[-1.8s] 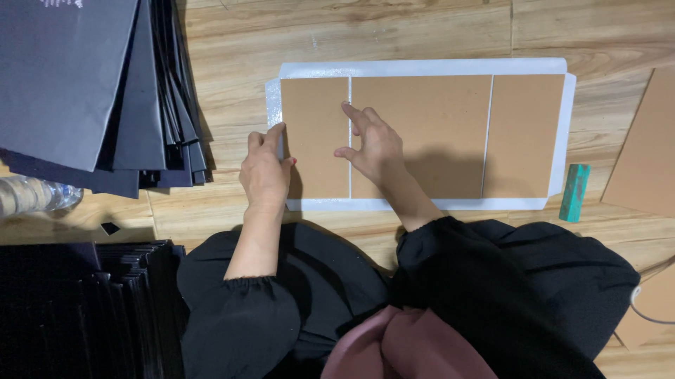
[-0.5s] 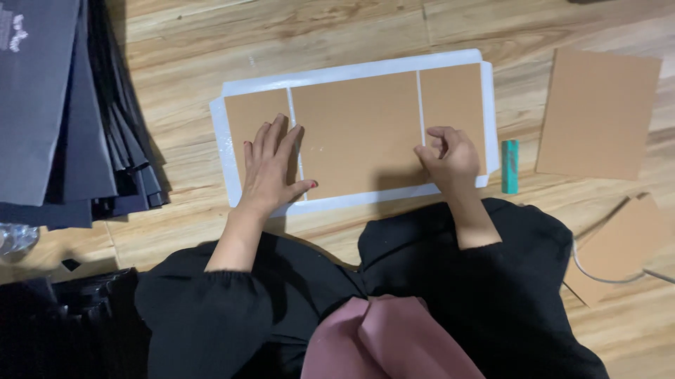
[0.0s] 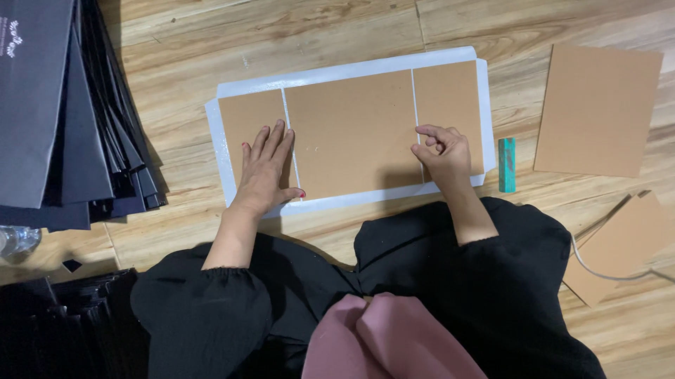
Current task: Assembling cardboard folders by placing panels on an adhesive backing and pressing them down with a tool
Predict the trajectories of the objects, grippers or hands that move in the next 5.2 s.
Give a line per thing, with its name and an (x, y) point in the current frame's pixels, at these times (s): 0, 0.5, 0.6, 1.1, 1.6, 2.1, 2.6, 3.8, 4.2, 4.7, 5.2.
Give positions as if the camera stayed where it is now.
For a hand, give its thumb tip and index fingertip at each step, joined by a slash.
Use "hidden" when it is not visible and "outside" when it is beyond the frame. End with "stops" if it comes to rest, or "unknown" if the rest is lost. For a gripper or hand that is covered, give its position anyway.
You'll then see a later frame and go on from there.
left hand: (303, 197)/(290, 132) (302, 197)/(291, 133) (302, 197)/(291, 133) (301, 198)/(292, 133) (399, 167)/(396, 121) (424, 168)/(421, 114) stops
right hand: (413, 148)/(420, 131) (416, 147)/(420, 131) (416, 147)/(420, 130) (417, 148)/(420, 131) (446, 133)/(442, 122) (482, 136)/(483, 122) (487, 131)/(486, 121) stops

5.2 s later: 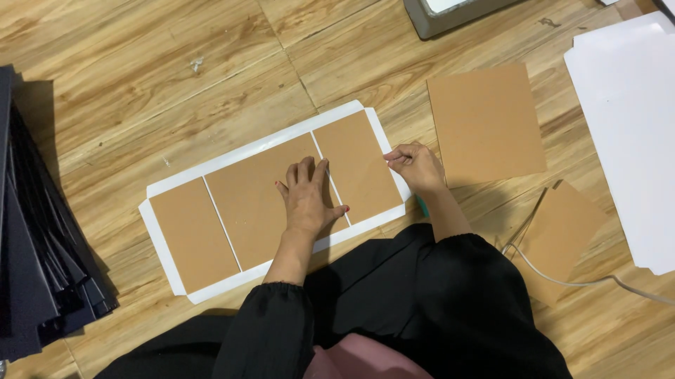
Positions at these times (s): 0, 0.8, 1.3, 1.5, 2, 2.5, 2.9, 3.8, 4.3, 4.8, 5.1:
folder cover sheet with three brown cardboard panels: (277, 202) (277, 202) (277, 194) (274, 202) (271, 218) (274, 195) (274, 200) (257, 172) (242, 161) (237, 170) (242, 160)
left hand: (345, 214)/(324, 163) (342, 206)/(312, 165) (125, 299)/(144, 298) (105, 327)/(132, 324) (128, 327)/(160, 337) (219, 265)/(202, 258) (279, 250)/(244, 244) (227, 153)/(198, 148) (220, 135)/(195, 123) (282, 177)/(283, 159) (325, 343)/(328, 315)
right hand: (391, 165)/(387, 160) (397, 161)/(396, 151) (405, 179)/(406, 172) (397, 194)/(398, 191) (390, 215)/(407, 224) (387, 220)/(392, 209) (371, 227)/(372, 194) (310, 180)/(324, 156) (309, 186)/(337, 161) (318, 198)/(330, 173) (318, 199)/(327, 177)

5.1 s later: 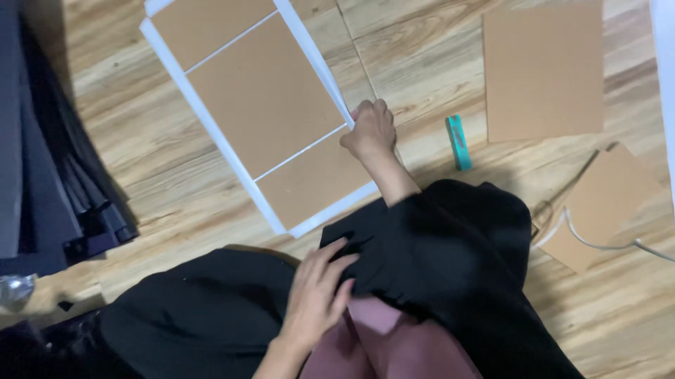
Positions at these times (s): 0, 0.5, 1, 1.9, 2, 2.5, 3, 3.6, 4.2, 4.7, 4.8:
small teal pressing tool: (459, 143) (459, 143) (459, 143) (459, 143) (459, 143) (353, 98) (362, 182) (358, 162) (292, 34) outside outside
left hand: (349, 279)/(355, 252) (293, 115)/(308, 97) (276, 89)/(310, 45) (333, 135)/(330, 99) (331, 132)/(330, 98) (317, 123)/(328, 99) stops
right hand: (345, 143)/(357, 120) (348, 143)/(355, 105) (346, 132)/(336, 88) (361, 175)/(345, 149) (374, 160)/(365, 137) (358, 115)/(355, 101) (372, 190)/(367, 177) (360, 168)/(360, 158) (299, 56)/(300, 41) (287, 13)/outside (281, 11)/outside

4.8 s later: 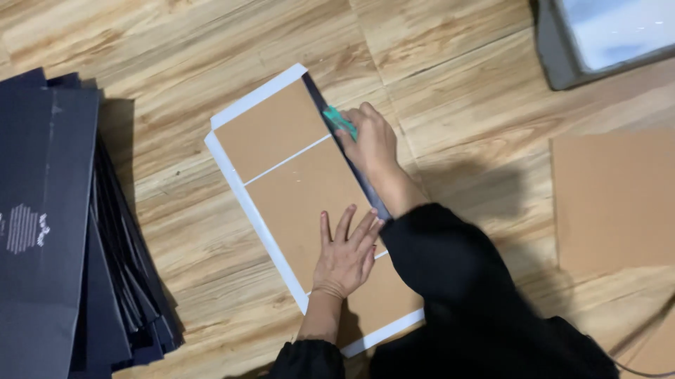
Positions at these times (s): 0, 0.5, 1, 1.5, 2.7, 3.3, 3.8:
small teal pressing tool: (340, 122) (328, 116) (320, 123) (308, 103) (317, 127) (318, 112) (357, 136)
right hand: (341, 129)/(345, 110) (336, 130)/(344, 121) (328, 136)/(328, 122) (314, 121)/(314, 109) (330, 142)/(326, 131) (326, 127)/(332, 108) (361, 156)/(361, 142)

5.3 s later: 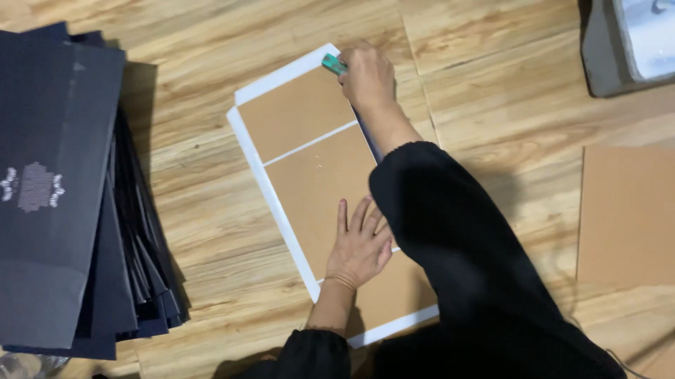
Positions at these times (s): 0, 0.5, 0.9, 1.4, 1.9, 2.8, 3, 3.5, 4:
folder cover sheet with three brown cardboard panels: (335, 201) (338, 206) (344, 214) (344, 217) (322, 263) (317, 224) (316, 225) (317, 240) (316, 233)
small teal pressing tool: (335, 66) (399, 234) (466, 243) (504, 221) (512, 230) (512, 230) (512, 230) (512, 230) (481, 216)
left hand: (388, 241)/(389, 228) (382, 235)/(382, 203) (378, 268)/(427, 231) (375, 263)/(395, 246) (161, 214)/(137, 174) (318, 226)/(353, 175) (318, 223)/(349, 180) (381, 256)/(384, 223) (368, 250)/(377, 223)
right hand: (344, 81)/(343, 66) (414, 251)/(417, 240) (481, 278)/(493, 263) (517, 244)/(540, 229) (497, 296)/(466, 251) (406, 275)/(401, 236) (406, 275)/(397, 241) (408, 298)/(399, 258) (480, 231)/(485, 214)

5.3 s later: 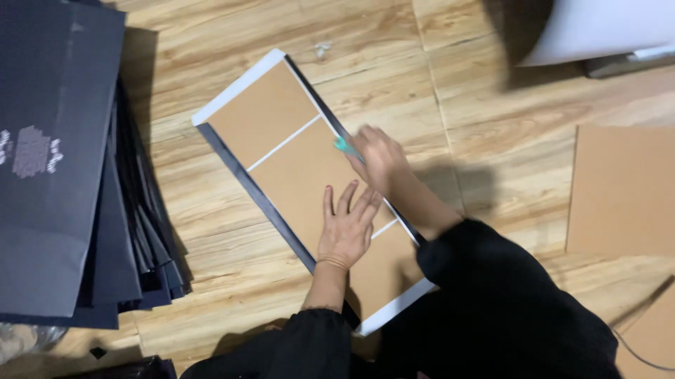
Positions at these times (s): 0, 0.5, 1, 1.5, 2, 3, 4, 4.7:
small teal pressing tool: (349, 148) (339, 119) (318, 82) (305, 69) (304, 80) (472, 167) (530, 157) hidden
left hand: (369, 218)/(380, 198) (370, 218)/(385, 193) (372, 225)/(377, 205) (374, 223)/(376, 209) (372, 219)/(381, 203) (371, 215)/(376, 181) (380, 215)/(377, 179) (373, 217)/(369, 181)
right hand: (349, 158)/(349, 143) (334, 128)/(337, 113) (315, 87)/(318, 77) (304, 75)/(306, 65) (303, 91)/(304, 76) (438, 188)/(448, 166) (671, 4)/outside (354, 72)/(335, 68)

